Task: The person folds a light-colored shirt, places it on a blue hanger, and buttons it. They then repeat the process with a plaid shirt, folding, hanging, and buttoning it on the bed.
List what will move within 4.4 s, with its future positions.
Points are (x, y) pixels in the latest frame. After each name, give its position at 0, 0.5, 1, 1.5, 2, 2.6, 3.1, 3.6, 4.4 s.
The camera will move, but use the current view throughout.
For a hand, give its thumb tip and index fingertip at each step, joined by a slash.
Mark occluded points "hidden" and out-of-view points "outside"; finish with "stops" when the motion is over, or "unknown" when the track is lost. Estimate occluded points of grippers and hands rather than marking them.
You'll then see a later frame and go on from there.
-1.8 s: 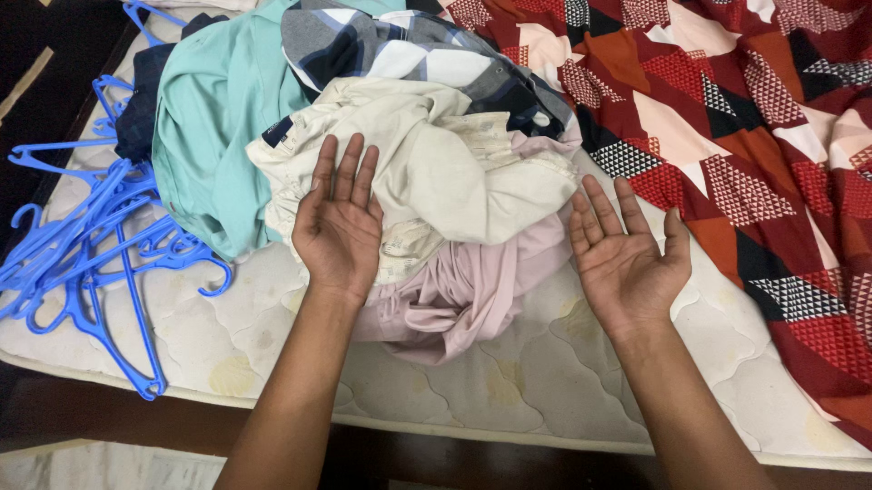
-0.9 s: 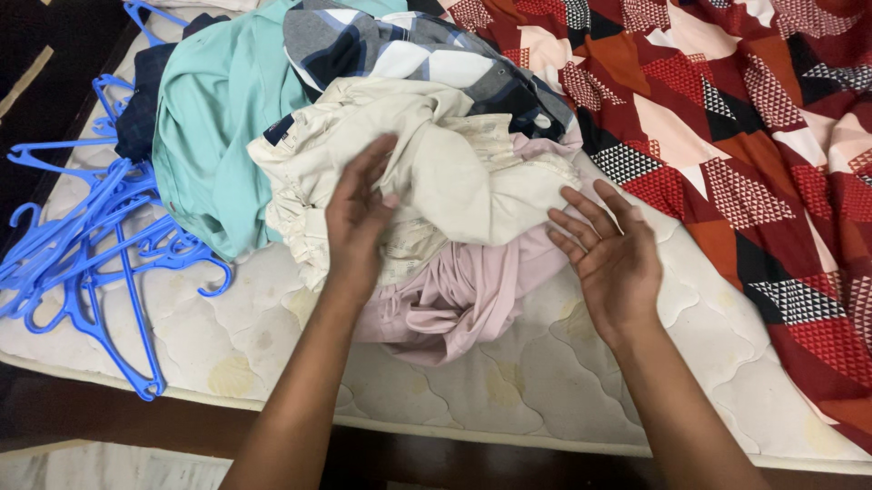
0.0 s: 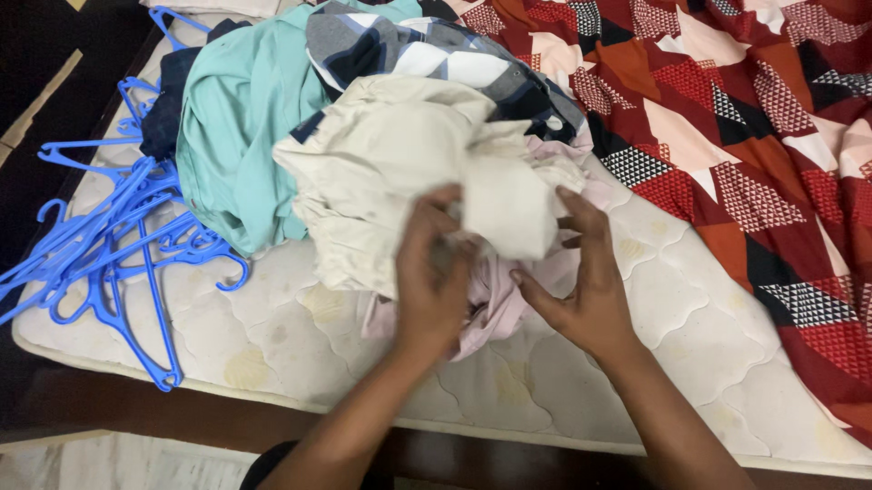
cream patterned shirt: (422, 170) (579, 239) (777, 175) (767, 209) (728, 202) (722, 206) (568, 248) (506, 292) (504, 299)
pile of pink, teal and plaid clothes: (402, 184) (402, 184) (432, 209) (440, 174) (359, 123) (362, 127) (347, 123) stops
left hand: (473, 247)/(460, 234) (568, 370)/(617, 371) (495, 304)/(503, 257) (462, 216)/(487, 199) (337, 129)/(334, 113) (360, 171)/(358, 153) (477, 284)/(476, 239) (352, 240)/(343, 230) (438, 244)/(436, 227)
right hand: (515, 277)/(562, 193) (657, 228)/(662, 183) outside/(870, 178) (635, 257)/(681, 208) (623, 270)/(639, 250) (717, 212)/(803, 177) (537, 320)/(549, 272) (629, 294)/(635, 263) (611, 271)/(631, 262)

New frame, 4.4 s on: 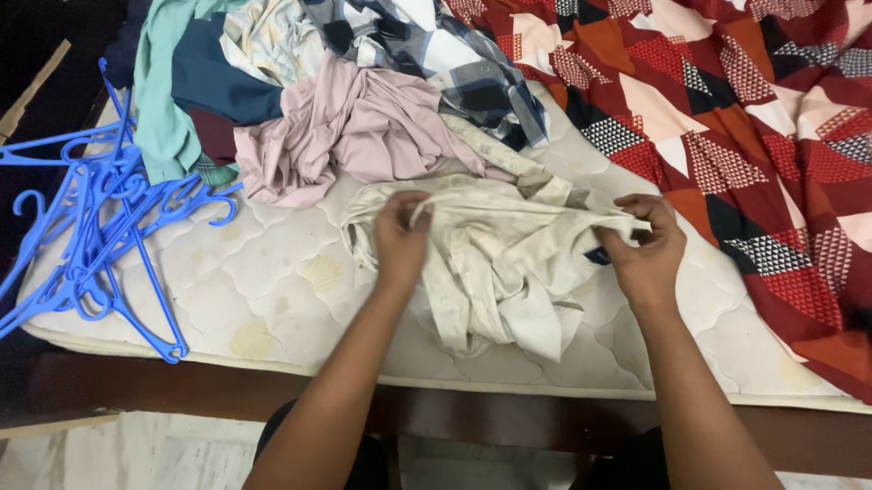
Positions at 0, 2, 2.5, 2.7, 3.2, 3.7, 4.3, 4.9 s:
cream patterned shirt: (497, 259) outside (586, 237) (574, 229) (572, 191) (590, 204) (618, 225) (618, 225)
blue plastic hanger: hidden hidden hidden hidden (115, 225) (76, 141) outside (556, 137)
left hand: (432, 212)/(428, 194) (734, 306)/(769, 231) (389, 311)/(400, 270) (362, 285)/(363, 259) (161, 236)/(145, 212) (28, 189)/(23, 182) outside (508, 246)/(525, 268)

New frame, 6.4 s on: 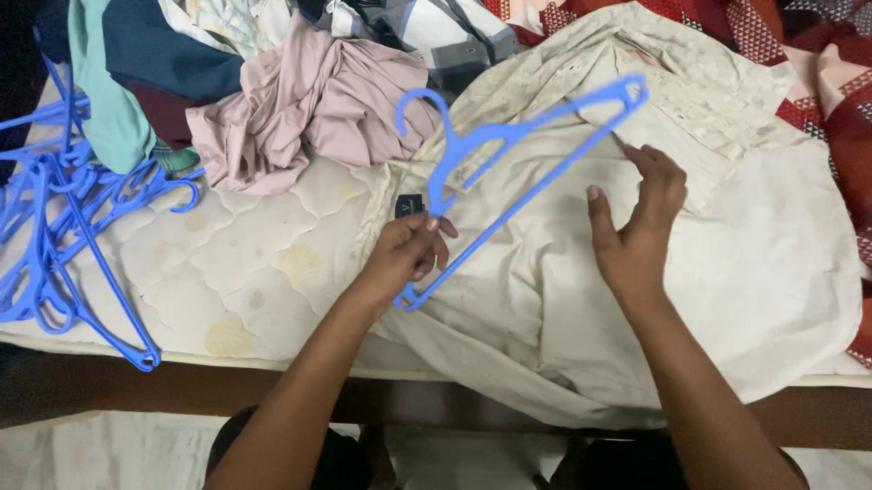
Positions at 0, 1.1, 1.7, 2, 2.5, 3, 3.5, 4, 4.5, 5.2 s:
cream patterned shirt: (599, 231) (604, 220) (603, 208) (600, 205) (622, 224) (623, 259) (626, 259) (635, 244) (624, 232) (624, 225)
blue plastic hanger: (504, 170) (510, 262) (518, 212) (529, 215) (454, 205) (418, 211) (420, 198) stops
left hand: (434, 222)/(452, 239) (401, 212)/(392, 182) (390, 213)/(381, 159) (386, 213)/(377, 153) (397, 272)/(384, 235) (386, 273)/(412, 278) (426, 245)/(447, 248) (463, 303)/(490, 265) (454, 297)/(482, 251) (461, 294)/(486, 246)
right hand: (587, 199)/(613, 159) (586, 281)/(562, 293) (581, 241)/(562, 251) (599, 242)/(581, 247) (508, 248)/(498, 251) (447, 267)/(450, 268) (452, 284)/(474, 270) (502, 301)/(496, 283) (510, 315)/(500, 284) (509, 310)/(496, 281)

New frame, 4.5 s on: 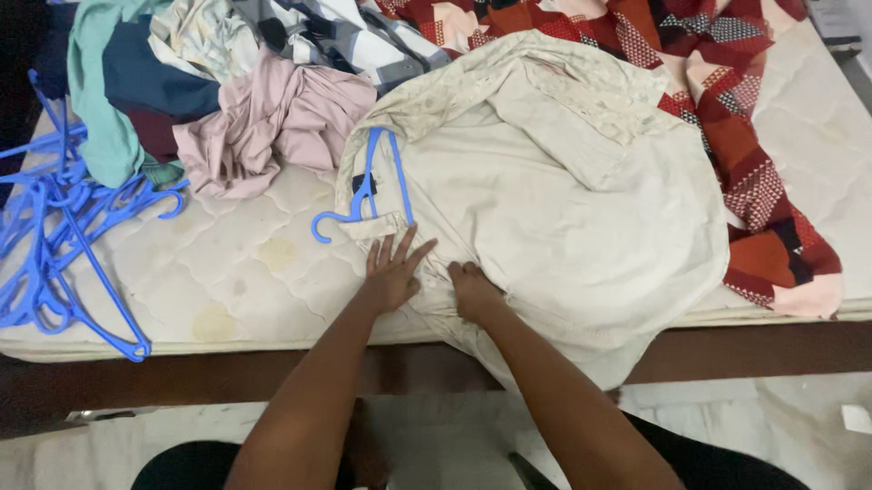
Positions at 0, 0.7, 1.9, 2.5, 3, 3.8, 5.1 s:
cream patterned shirt: (545, 211) (546, 209) (528, 193) (531, 186) (539, 188) (526, 195) (533, 188)
left hand: (414, 286)/(432, 241) (420, 284)/(436, 237) (388, 245)/(391, 215) (413, 164)/(403, 141) (400, 116)/(400, 115) (416, 170)/(394, 166) (384, 197)/(376, 179)
right hand: (465, 298)/(454, 272) (465, 295)/(451, 271) (644, 195)/(637, 191) (577, 160)/(573, 140) (543, 151)/(580, 106) (477, 138)/(474, 126) (663, 177)/(689, 154)

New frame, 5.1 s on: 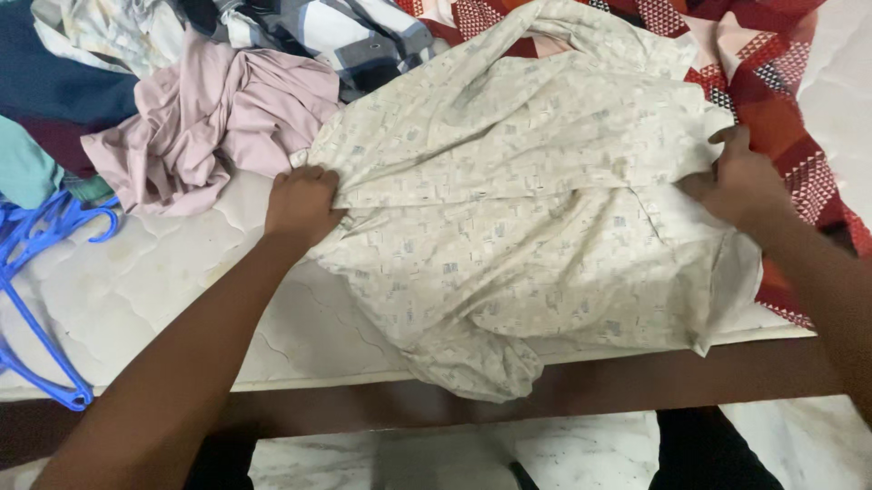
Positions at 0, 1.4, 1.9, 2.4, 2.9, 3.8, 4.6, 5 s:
cream patterned shirt: (525, 197) (542, 200) (533, 214) (527, 207) (528, 198) (513, 220) (503, 219) (503, 224)
left hand: (343, 211)/(332, 188) (363, 228)/(311, 180) (346, 213)/(313, 166) (331, 227)/(301, 174) (329, 218)/(299, 200) (307, 240)/(267, 249) (316, 247)/(314, 224) (306, 265)/(308, 250)
right hand: (687, 181)/(723, 152) (542, 352)/(558, 336) (502, 399)/(493, 368) (630, 475)/(628, 432) (477, 274)/(475, 265) (452, 223)/(454, 202) (381, 212)/(374, 195) (573, 165)/(575, 158)

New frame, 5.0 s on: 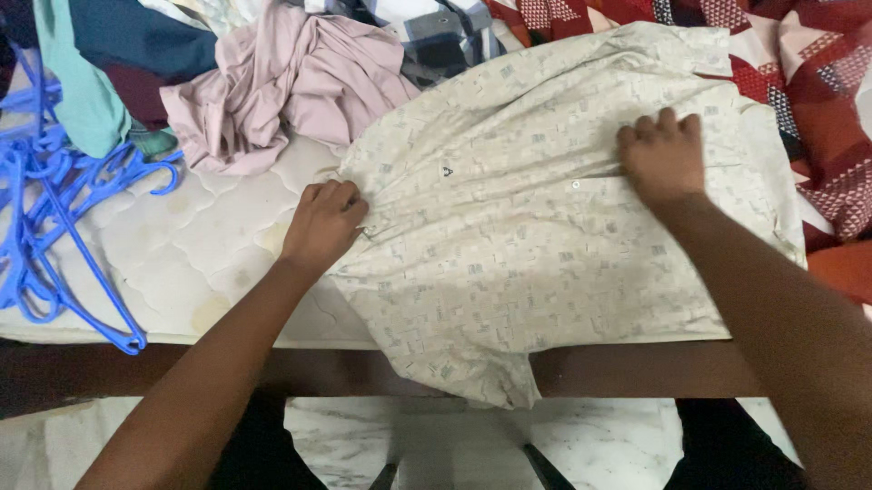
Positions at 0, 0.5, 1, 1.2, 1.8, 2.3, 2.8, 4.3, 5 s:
cream patterned shirt: (559, 204) (579, 215) (581, 211) (577, 211) (558, 210) (561, 207) (559, 211) (558, 213) (554, 218)
left hand: (357, 231)/(360, 215) (388, 253)/(354, 205) (383, 281)/(376, 265) (382, 267)/(379, 252) (370, 244)/(359, 222) (383, 225)/(389, 216) (406, 243)/(408, 222) (405, 222)/(402, 218) (399, 224)/(397, 214)
right hand: (634, 149)/(636, 142) (772, 182)/(800, 177) (434, 280)/(419, 245) (434, 292)/(432, 264) (791, 224)/(811, 202) (496, 215)/(487, 206) (419, 245)/(419, 240) (416, 246)/(415, 243) (409, 234)/(406, 222)

